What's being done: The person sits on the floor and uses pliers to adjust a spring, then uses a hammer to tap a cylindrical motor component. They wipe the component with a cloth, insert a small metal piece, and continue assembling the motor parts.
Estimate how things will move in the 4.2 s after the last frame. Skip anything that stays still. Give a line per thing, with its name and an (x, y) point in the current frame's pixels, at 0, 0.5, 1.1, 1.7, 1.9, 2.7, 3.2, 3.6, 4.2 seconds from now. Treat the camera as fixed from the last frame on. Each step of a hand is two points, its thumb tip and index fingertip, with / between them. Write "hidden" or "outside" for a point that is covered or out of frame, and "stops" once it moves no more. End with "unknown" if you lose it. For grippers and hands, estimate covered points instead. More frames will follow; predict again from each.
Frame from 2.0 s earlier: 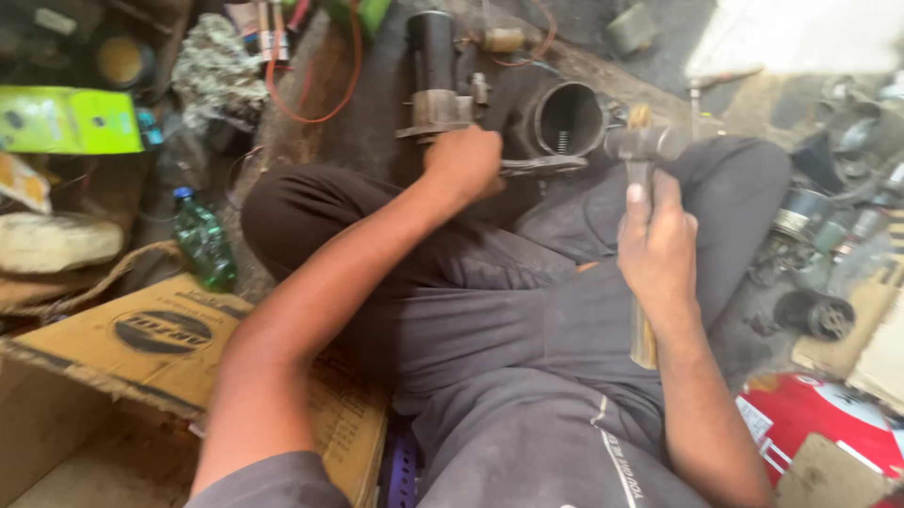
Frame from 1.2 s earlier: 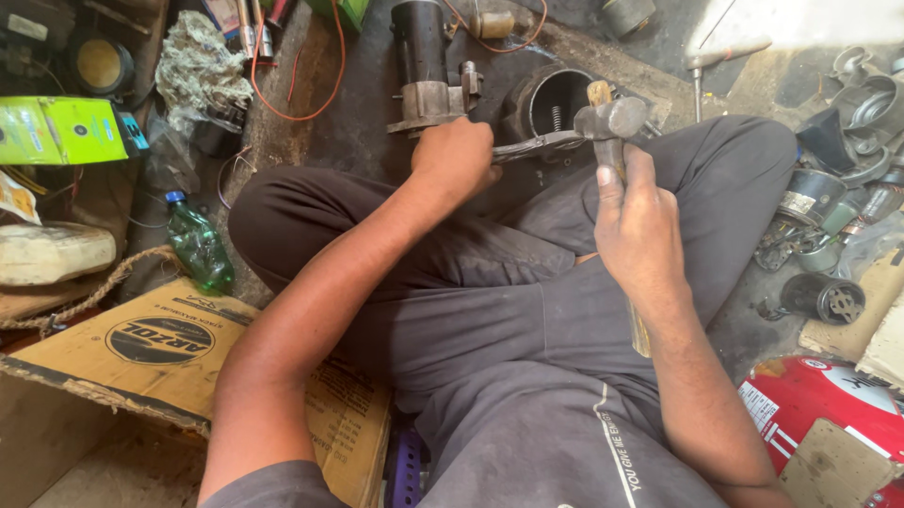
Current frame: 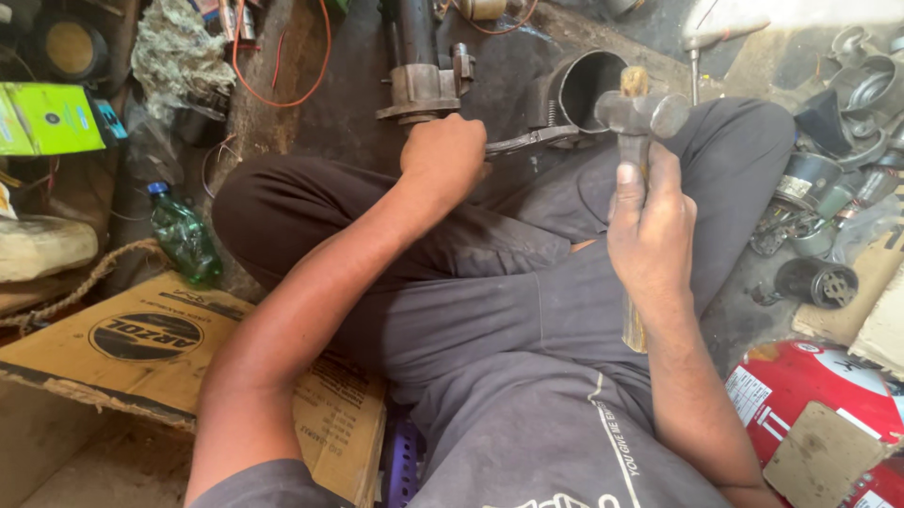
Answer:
wooden-handled hammer: (634, 167) (644, 162) (711, 291) (662, 159) (703, 225) (644, 321) stops
metal pliers: (511, 143) (534, 131) (534, 122) (536, 118) (514, 140) (494, 161) (474, 143) stops
small coil spring: (551, 113) (574, 99) (577, 96) hidden hidden hidden hidden hidden hidden
hollow metal cylinder housing: (588, 92) (588, 92) (588, 92) (588, 92) (588, 92) (584, 67) (516, 80) (521, 87) (521, 87)
black and silver starter motor: (420, 59) (420, 59) (420, 59) (420, 59) (420, 59) (420, 59) (414, 42) (411, 48) (453, 10)
small metal plunger: hidden hidden hidden hidden hidden hidden hidden (614, 82) (624, 60)
left hand: (486, 168)/(469, 150) (505, 157)/(492, 141) (495, 130)/(493, 131) (502, 146)/(481, 129) (482, 169)/(461, 158) (475, 166)/(462, 139) (407, 0)/outside (439, 32)/(379, 24) (498, 44)/outside
right hand: (628, 169)/(637, 149) (638, 174)/(680, 124) (707, 152)/(719, 146) (652, 176)/(721, 125) (675, 247)/(726, 200) (556, 92)/(614, 8) (508, 124)/(521, 20) (597, 93)/(613, 73) (595, 61)/(609, 40)

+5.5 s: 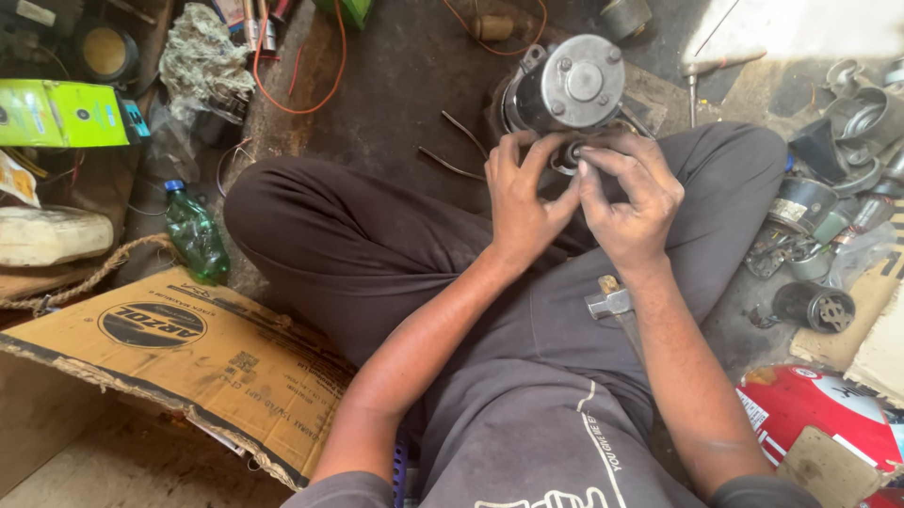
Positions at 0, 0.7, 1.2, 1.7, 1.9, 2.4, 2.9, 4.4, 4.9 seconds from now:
small coil spring: hidden hidden (587, 176) (639, 205) (628, 209) (605, 204) (570, 153) hidden hidden
silver solenoid: (624, 16) (637, 8) (677, 78) (638, 184) (631, 187) (658, 174) (675, 41) (685, 45) (685, 45)
dark cylindrical solenoid: (212, 130) (212, 130) (212, 130) (212, 130) (212, 130) (212, 130) (212, 130) (160, 61) (452, 145)
clear plastic bag: (175, 144) (175, 144) (175, 144) (175, 144) (175, 144) (175, 144) (175, 144) (143, 17) (323, 87)
left hand: (580, 174)/(564, 134) (595, 174)/(598, 151) (574, 196)/(572, 170) (637, 232)/(629, 211) (632, 227)/(618, 210) (593, 216)/(585, 200) (555, 164)/(559, 142) (182, 33)/(149, 33) (417, 118)/(467, 123)
right hand: (585, 160)/(588, 151) (607, 17)/outside (716, 53)/(679, 48) (688, 168)/(637, 160) (676, 174)/(630, 168) (673, 178)/(675, 144) (628, 31)/(658, 30) (705, 137)/(714, 124) (712, 111)/(719, 97)

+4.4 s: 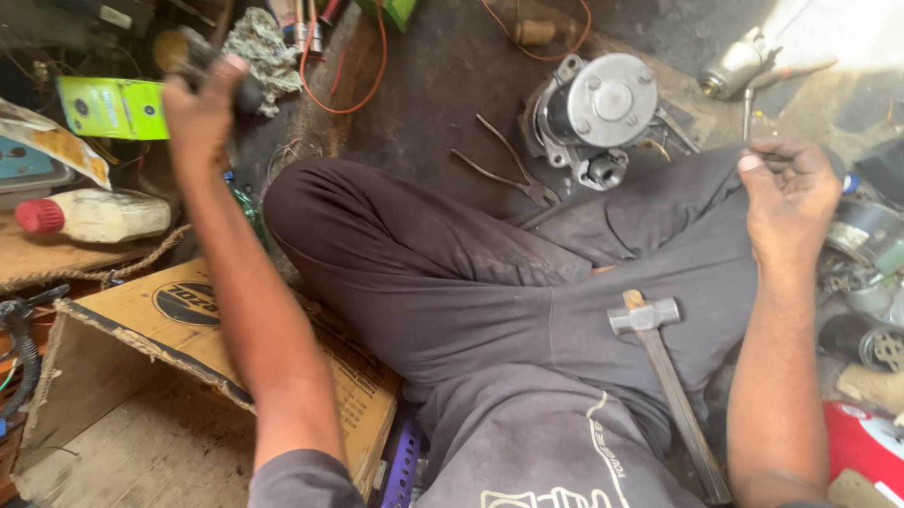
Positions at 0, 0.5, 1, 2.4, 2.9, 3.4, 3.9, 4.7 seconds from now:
dark cylindrical solenoid: (223, 78) (467, 168) (418, 161) (521, 190) (526, 193) (476, 176) (488, 175) (491, 178)
small metal plunger: (603, 169) (603, 169) (604, 174) (536, 225) (530, 223) (588, 246) (779, 178) (592, 166)
clear plastic bag: (212, 35) (362, 107) stops
left hand: (243, 52)/(216, 50) (445, 141)/(493, 147) (382, 138)/(437, 117) (497, 154)/(526, 171) (501, 155)/(532, 182) (444, 142)/(501, 174) (457, 139)/(505, 179) (471, 142)/(519, 179)
right hand: (745, 165)/(756, 152) (755, 137)/(765, 124) (589, 197)/(614, 163) (518, 231)/(549, 217) (538, 235)/(546, 228) (614, 255)/(614, 250) (782, 202)/(794, 171) (580, 172)/(603, 154)

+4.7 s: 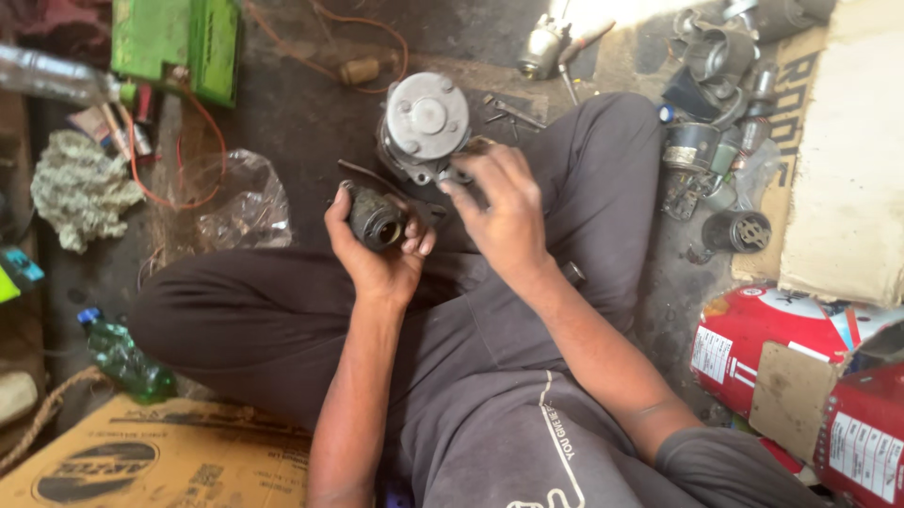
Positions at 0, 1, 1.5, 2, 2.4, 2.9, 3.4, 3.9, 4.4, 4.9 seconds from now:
dark cylindrical solenoid: (374, 217) (380, 205) (378, 206) (364, 179) (365, 182) (389, 201) (475, 233) (484, 216) (496, 220) (513, 242)
pale green rag: (82, 189) (82, 189) (82, 189) (54, 171) outside (437, 225) (522, 227) (522, 206) (530, 230) (553, 253)
left hand: (339, 192)/(397, 210) (340, 181)/(397, 202) (335, 181)/(396, 200) (329, 164)/(375, 169) (328, 166)/(378, 178) (358, 190)/(401, 192) (497, 236)/(491, 214) (503, 209)/(512, 215) (495, 196)/(512, 206) (496, 206)/(523, 214)
right hand: (446, 184)/(457, 162) (456, 178)/(456, 152) (445, 173)/(451, 146) (73, 214)/(8, 207) outside (452, 251)/(440, 216) (527, 199)/(518, 201) (517, 253)/(542, 224) (533, 282)/(526, 262) (541, 256)/(551, 238)

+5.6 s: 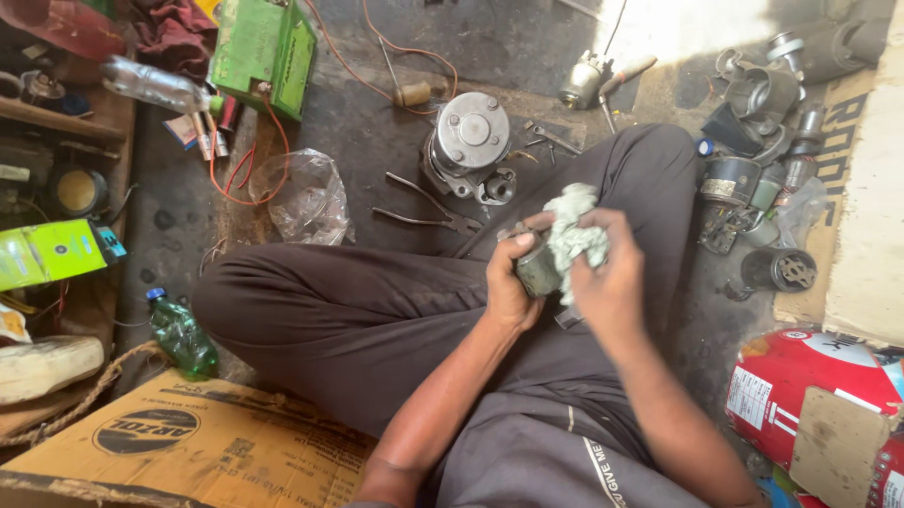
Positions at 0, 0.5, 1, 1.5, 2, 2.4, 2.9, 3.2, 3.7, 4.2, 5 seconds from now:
dark cylindrical solenoid: (537, 264) (528, 251) (533, 255) (525, 256) (511, 239) (511, 241) (495, 234) (499, 230) (499, 226) (501, 225) (506, 237)
pale green rag: (575, 237) (603, 265) (570, 281) (559, 314) (559, 255) (535, 302) (521, 286) (517, 286) (521, 277) (517, 301) (527, 305)
left hand: (521, 239)/(552, 222) (506, 219)/(543, 230) (507, 226)/(547, 246) (492, 233)/(530, 237) (486, 209)/(516, 224) (486, 211)/(516, 226) (468, 209)/(501, 221) (474, 204)/(508, 220) (473, 202)/(505, 217) (476, 197)/(512, 214) (477, 208)/(512, 220)
right hand: (579, 252)/(582, 221) (628, 286)/(634, 242) (548, 312)/(553, 283) (562, 302)/(555, 290) (566, 304)/(540, 271) (542, 303)/(531, 273) (549, 282)/(526, 258) (516, 256)/(531, 243) (516, 257)/(522, 254) (521, 297)/(522, 251) (538, 261)/(544, 245)

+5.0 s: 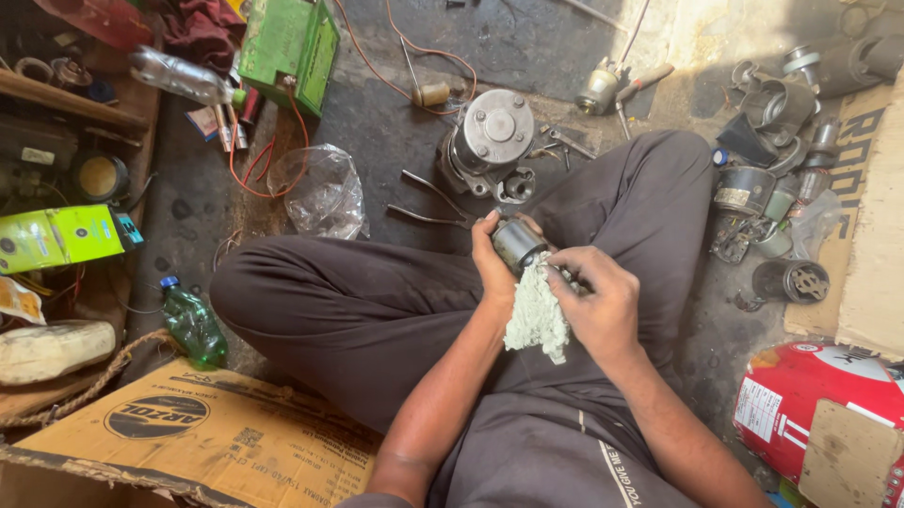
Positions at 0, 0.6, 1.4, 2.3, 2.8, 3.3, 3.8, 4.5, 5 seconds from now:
dark cylindrical solenoid: (517, 244) (514, 246) (501, 239) (519, 232) (520, 234) (509, 236) (504, 239) (504, 233) (504, 231)
pale green rag: (537, 310) (510, 329) (543, 295) (552, 290) (529, 293) (528, 292) (531, 287) (547, 281) (547, 282)
wooden-handled screwdriver: (431, 93) (431, 93) (431, 93) (666, 242) (563, 276) (582, 290) (601, 293) (599, 296) (660, 304)
right hand: (548, 268)/(556, 252) (547, 328)/(538, 274) (511, 79)/(502, 52) (634, 241)/(651, 228) (556, 275)/(550, 264) (556, 280)/(552, 278) (541, 292)/(533, 284) (568, 293)/(574, 278) (626, 308)/(627, 288)

